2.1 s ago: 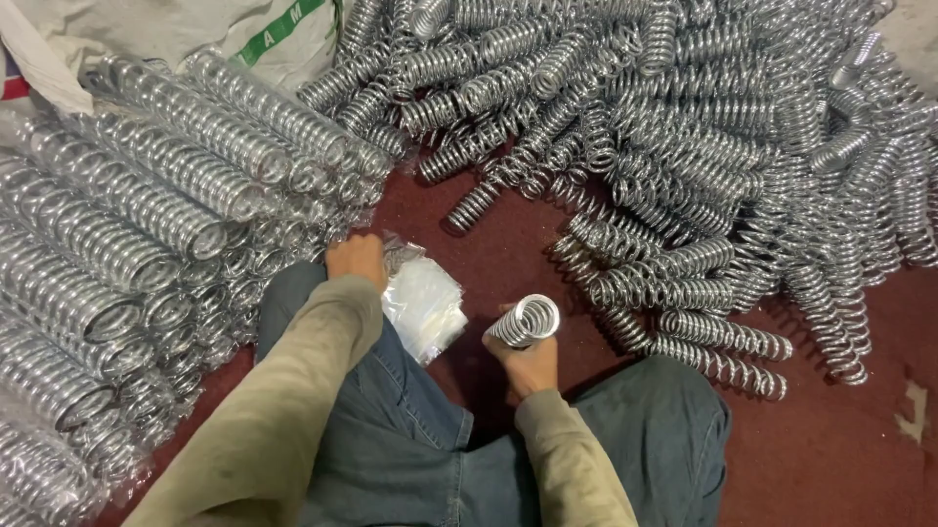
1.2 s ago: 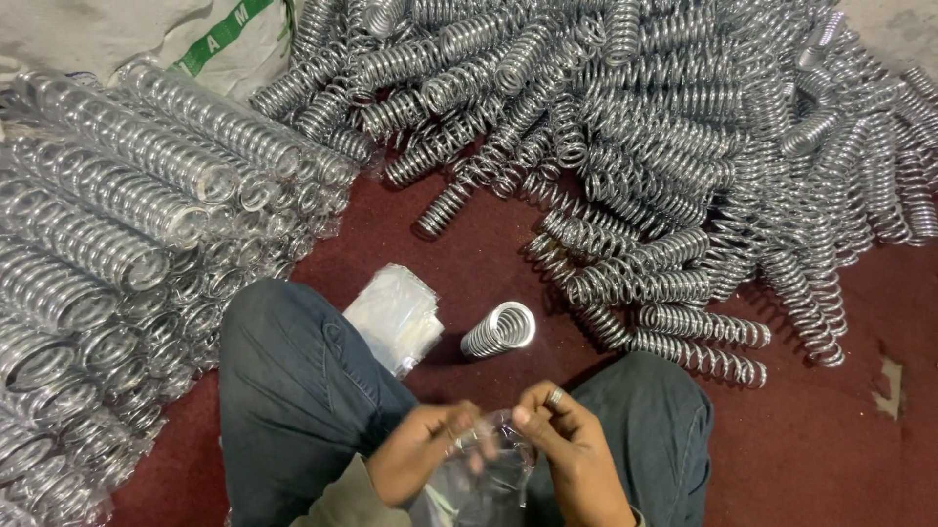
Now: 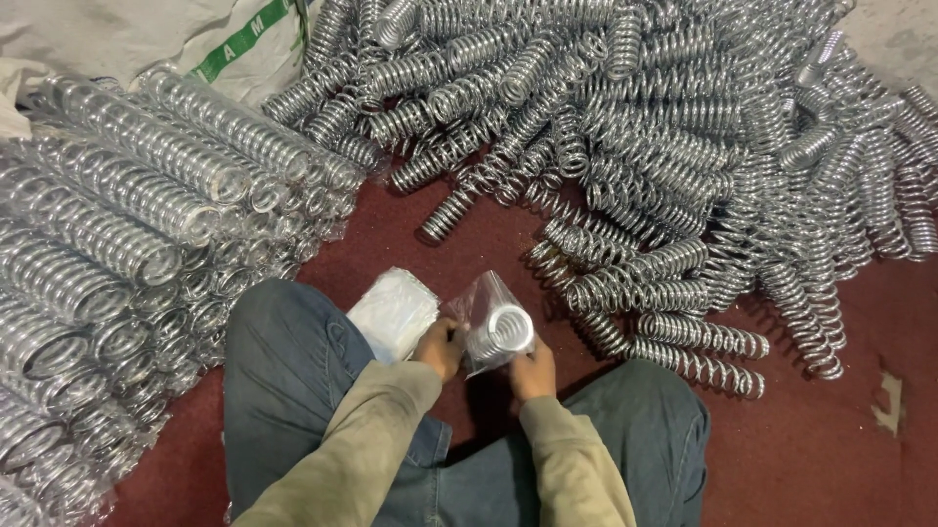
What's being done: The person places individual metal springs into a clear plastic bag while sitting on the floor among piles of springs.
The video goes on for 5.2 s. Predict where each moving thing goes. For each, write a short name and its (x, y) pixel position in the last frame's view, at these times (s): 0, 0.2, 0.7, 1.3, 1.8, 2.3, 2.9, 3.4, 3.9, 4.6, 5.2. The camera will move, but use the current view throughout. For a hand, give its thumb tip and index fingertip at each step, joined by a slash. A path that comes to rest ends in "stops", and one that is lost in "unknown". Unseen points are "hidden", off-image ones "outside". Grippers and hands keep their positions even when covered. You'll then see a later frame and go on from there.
silver coil spring: (498, 332) (499, 334) (504, 342) (493, 364) (500, 418) (498, 435) (445, 404) outside outside stops
silver coil spring: (645, 268) (645, 268) (645, 268) (645, 268) (645, 268) (645, 268) (645, 268) (645, 268) (635, 286) (513, 330) (478, 347)
clear plastic bag: (491, 322) (493, 322) (509, 336) (493, 360) (501, 417) (499, 435) (446, 404) outside outside stops
clear plastic bag: hidden hidden hidden hidden hidden hidden hidden hidden hidden (387, 321) (421, 294)
left hand: (469, 330)/(461, 327) (465, 324)/(464, 336) (457, 354)/(460, 332) (502, 428)/(479, 360) (529, 410)/(532, 408) (548, 416)/(519, 426) (408, 499)/(406, 455) outside (56, 376)/(7, 345) (368, 316)/(349, 298) (391, 281)/(414, 265)
right hand: (512, 339)/(512, 330) (507, 360)/(516, 351) (503, 365)/(510, 358) (491, 438)/(518, 364) (494, 433)/(507, 426) (516, 419)/(527, 378) (491, 450)/(458, 399) (467, 482)/(443, 428) (581, 306)/(624, 290) (548, 313)/(532, 325) (445, 331)/(492, 268)

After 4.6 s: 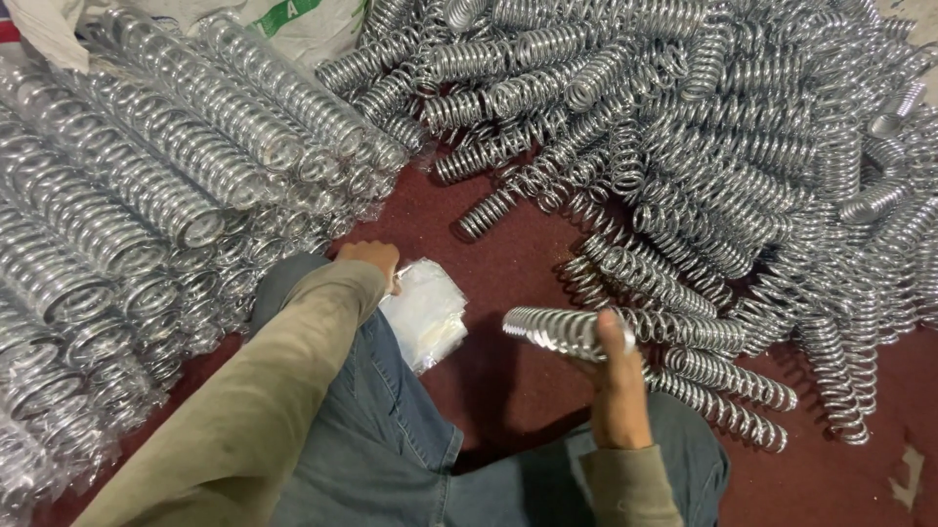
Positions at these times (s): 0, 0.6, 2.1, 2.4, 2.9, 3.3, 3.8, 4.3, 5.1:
silver coil spring: (569, 332) (520, 343) (520, 343) (525, 340) (525, 294) (527, 363) (529, 398) (298, 21) (293, 61)
silver coil spring: (686, 329) (686, 329) (686, 329) (686, 329) (686, 329) (686, 329) (686, 329) (686, 329) (668, 301)
clear plastic bag: (418, 300) (473, 279) (496, 345) (522, 330) (528, 287) (525, 365) (528, 398) (299, 20) (293, 61)
left hand: (401, 293)/(383, 272) (447, 263)/(478, 251) (444, 331)/(458, 340) (479, 329)/(476, 327) (516, 367)/(495, 325) (533, 385)/(545, 347) (534, 425)/(537, 389) (381, 127)/(361, 52) (404, 268)/(387, 249)
right hand: (606, 321)/(580, 330) (511, 323)/(567, 267) (522, 336)/(523, 330) (532, 361)/(529, 348) (485, 395)/(522, 339) (522, 384)/(512, 378) (528, 413)/(535, 352) (534, 410)/(541, 390) (626, 291)/(664, 305)

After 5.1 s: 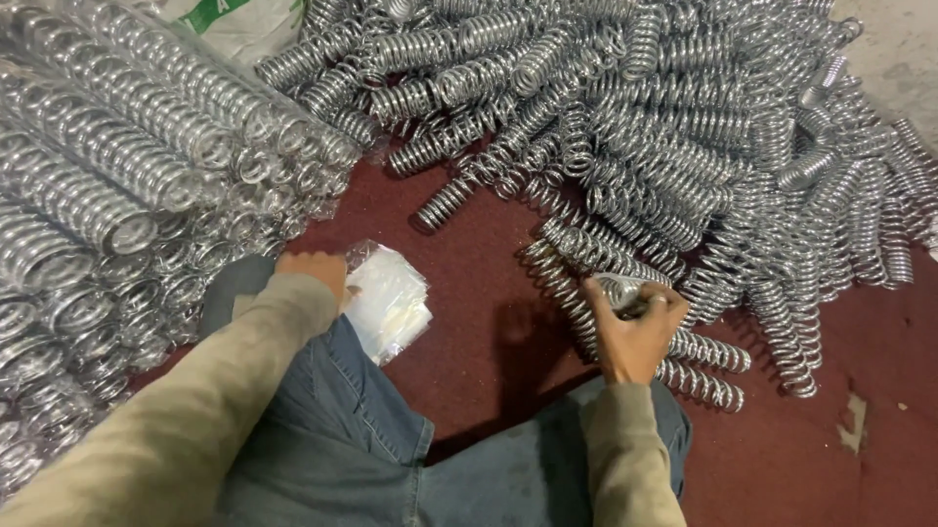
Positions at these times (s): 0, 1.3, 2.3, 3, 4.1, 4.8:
silver coil spring: (627, 297) (479, 330) (479, 330) (479, 330) (491, 337) (469, 397)
clear plastic bag: (378, 290) (399, 467) (477, 475) (461, 446) (521, 320) (464, 396)
left hand: (364, 283)/(345, 264) (440, 465)/(419, 393) (456, 423)/(463, 436) (446, 359)/(456, 389) (453, 365)/(461, 329) (487, 420)/(481, 366)
right hand: (587, 289)/(625, 300) (427, 451)/(432, 445) (523, 429)/(518, 428) (491, 402)/(486, 414) (503, 373)/(497, 361) (497, 386)/(484, 374)

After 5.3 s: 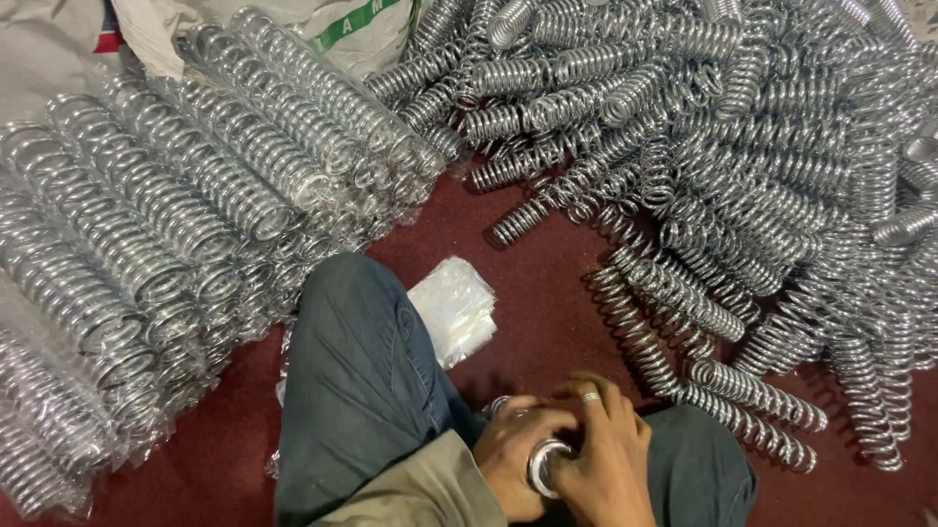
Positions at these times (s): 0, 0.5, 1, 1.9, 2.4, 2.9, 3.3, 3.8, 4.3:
silver coil spring: (536, 454) (251, 121) (197, 111) stops
silver coil spring: (633, 331) (633, 331) (616, 321) (542, 341) stops
clear plastic bag: (536, 454) (251, 121) (197, 111) stops
clear plastic bag: hidden hidden hidden (440, 289) (484, 271) (501, 454) (470, 454) (550, 394) (533, 344)
left hand: (565, 474)/(570, 442) (335, 158)/(316, 151) (286, 194)/(277, 168) (408, 264)/(412, 265) (471, 235)/(484, 226) (525, 412)/(527, 409) (498, 368)/(504, 394) (525, 323)/(522, 335) (492, 338)/(490, 334)
right hand: (559, 457)/(559, 391) (549, 431)/(557, 420) (596, 357)/(640, 325) (505, 350)/(528, 320) (516, 319)/(585, 267) (542, 403)/(543, 398) (538, 409)/(532, 412) (552, 350)/(548, 343) (531, 360)/(530, 347)

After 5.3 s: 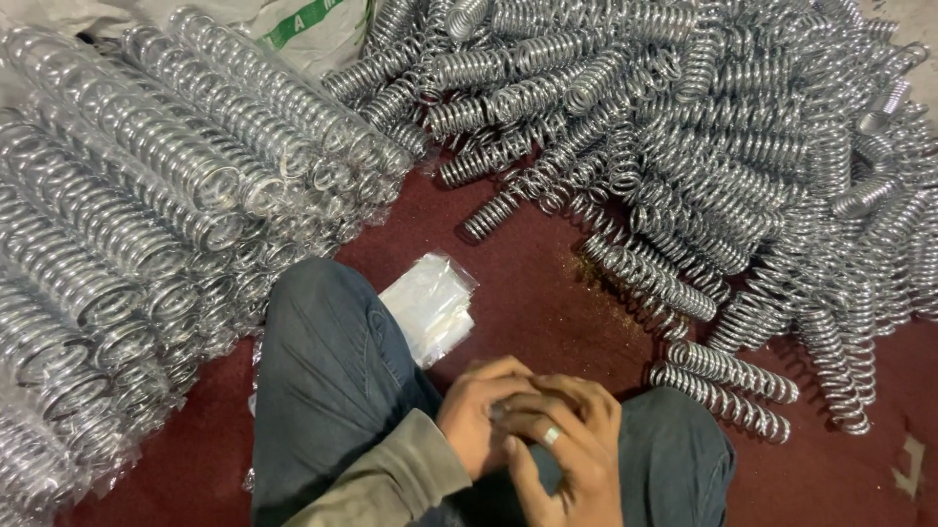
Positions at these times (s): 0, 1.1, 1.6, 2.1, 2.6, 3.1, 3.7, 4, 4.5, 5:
silver coil spring: (506, 413) (52, 163) stops
silver coil spring: (652, 309) (652, 309) (643, 313) (632, 325) (495, 361) (507, 364) (507, 364) (507, 364) (503, 362) (511, 354)
clear plastic bag: (506, 413) (52, 162) stops
clear plastic bag: hidden hidden (420, 310) (421, 305) (400, 257) (511, 454) (472, 453) (532, 424) (495, 366) (511, 349)
left hand: (530, 429)/(545, 407) (134, 178)/(1, 151) unknown
right hand: (511, 434)/(507, 430) (482, 459)/(486, 410) (626, 326)/(640, 309) (627, 308)/(640, 321) (516, 338)/(513, 340) (570, 389)/(567, 376) (528, 417)/(520, 423) (546, 341)/(537, 350) (503, 371)/(522, 349) (512, 399)/(509, 378)

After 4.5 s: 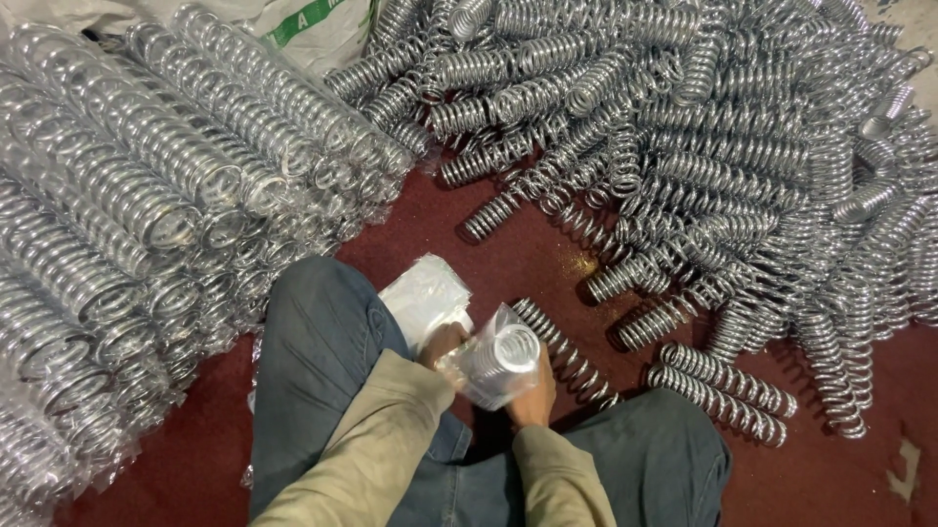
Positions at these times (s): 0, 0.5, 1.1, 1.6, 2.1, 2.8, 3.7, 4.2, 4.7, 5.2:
silver coil spring: (501, 356) (510, 348) (476, 407) (498, 452) (155, 313) (47, 188) stops
silver coil spring: (566, 354) (566, 354) (566, 354) (566, 354) (566, 354) (551, 348) (541, 345) (561, 348) stops
clear plastic bag: (494, 360) (510, 344) (476, 407) (499, 452) (141, 289) (47, 188) stops
clear plastic bag: hidden hidden hidden hidden hidden hidden (436, 293) (434, 289) (441, 263) (557, 460)
left hand: (471, 337)/(464, 346) (491, 386)/(490, 340) (498, 416)/(482, 357) (521, 479)/(489, 410) (312, 390)/(115, 329) (212, 252)/(192, 217) (393, 263)/(404, 259) (431, 250)/(395, 230) (428, 227)/(426, 232) (553, 397)/(582, 405)
right hand: (501, 364)/(520, 344) (510, 393)/(507, 372) (494, 390)/(482, 379) (532, 454)/(516, 391) (429, 474)/(445, 369) (561, 402)/(582, 376) (523, 325)/(558, 307) (548, 331)/(591, 295) (582, 334)/(614, 310) (650, 388)/(636, 385)

